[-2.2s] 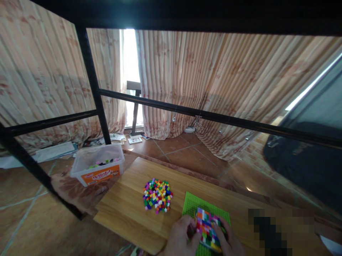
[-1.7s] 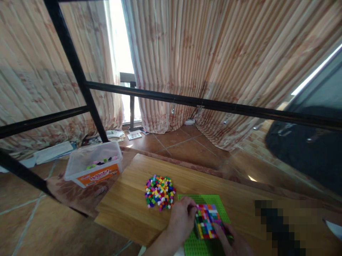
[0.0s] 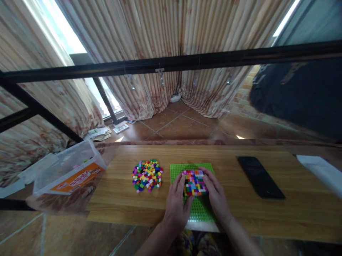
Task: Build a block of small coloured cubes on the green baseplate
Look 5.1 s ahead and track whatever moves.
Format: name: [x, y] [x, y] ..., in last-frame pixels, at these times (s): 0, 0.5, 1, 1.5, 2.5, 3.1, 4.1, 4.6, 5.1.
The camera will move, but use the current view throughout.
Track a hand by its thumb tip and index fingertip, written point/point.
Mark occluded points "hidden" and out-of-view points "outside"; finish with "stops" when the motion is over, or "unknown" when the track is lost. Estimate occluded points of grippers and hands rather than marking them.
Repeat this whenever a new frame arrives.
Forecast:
left hand: [190, 196]/[185, 176] [190, 196]/[185, 176] [168, 193]/[170, 179] [150, 181]/[153, 180] [181, 173]/[186, 173] stops

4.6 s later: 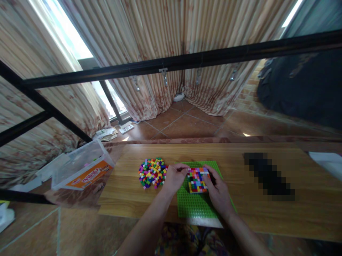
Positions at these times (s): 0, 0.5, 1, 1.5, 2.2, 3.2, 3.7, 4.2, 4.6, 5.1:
small dark cube: hidden hidden hidden hidden hidden hidden hidden hidden [173, 179] [185, 171]
left hand: [187, 169]/[191, 169] [187, 169]/[191, 168] [186, 170]/[192, 169] [187, 170]/[192, 170] [187, 170]/[191, 171] [154, 190]/[156, 190] [155, 188]/[158, 189] [159, 189]/[160, 191] [177, 179]/[178, 181] [186, 172]/[188, 172]

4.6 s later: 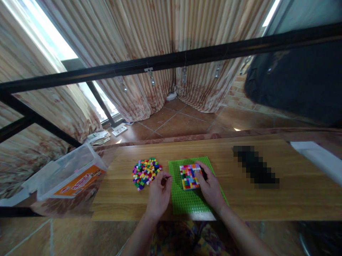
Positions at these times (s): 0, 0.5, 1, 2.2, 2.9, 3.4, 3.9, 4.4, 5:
small dark cube: [166, 178] [178, 169] [181, 169] [179, 168] hidden hidden hidden hidden hidden
left hand: [170, 178]/[172, 180] [179, 170]/[182, 170] [181, 170]/[182, 170] [180, 167]/[181, 166] [180, 167]/[183, 168] [179, 166]/[184, 166] [182, 167]/[186, 167] [180, 169]/[182, 164] [159, 182]/[161, 181]

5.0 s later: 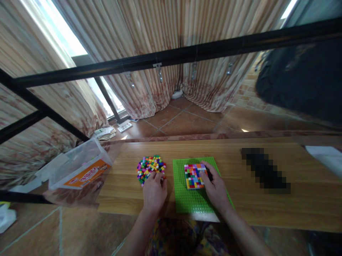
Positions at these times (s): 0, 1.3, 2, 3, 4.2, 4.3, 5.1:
left hand: [163, 179]/[165, 178] [184, 171]/[187, 170] [184, 170]/[185, 170] [185, 168]/[188, 166] [186, 166]/[191, 167] [186, 167]/[191, 167] [183, 166]/[189, 166]

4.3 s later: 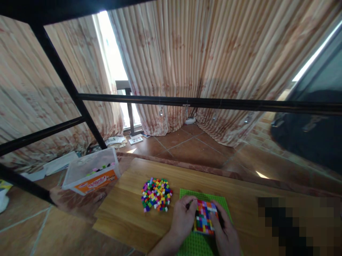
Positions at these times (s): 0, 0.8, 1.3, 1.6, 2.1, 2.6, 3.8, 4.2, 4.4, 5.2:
small pale cube: hidden hidden hidden hidden hidden [179, 207] [196, 208] [196, 208] [196, 207] hidden
left hand: [196, 201]/[201, 203] [193, 199]/[199, 201] [179, 208]/[183, 206] [158, 213]/[164, 212] [166, 209]/[170, 209] [177, 207]/[181, 209] [197, 209]/[195, 208] [199, 209]/[195, 209] [200, 208]/[195, 208] [205, 234]/[195, 207]

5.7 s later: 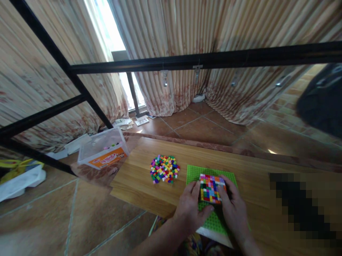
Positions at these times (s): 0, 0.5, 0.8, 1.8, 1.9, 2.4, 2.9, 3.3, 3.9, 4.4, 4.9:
small red cube: hidden hidden hidden [177, 185] [178, 185] [178, 184] [184, 184] [189, 184] [201, 183] stops
left hand: [210, 209]/[201, 182] [169, 186]/[173, 182] [170, 186]/[172, 180] [176, 185]/[177, 188] [176, 185]/[178, 189] [176, 184]/[179, 186] [176, 181]/[179, 181] [188, 185]/[194, 184] [199, 185]/[205, 186] [198, 186]/[203, 184] [200, 181]/[202, 181]

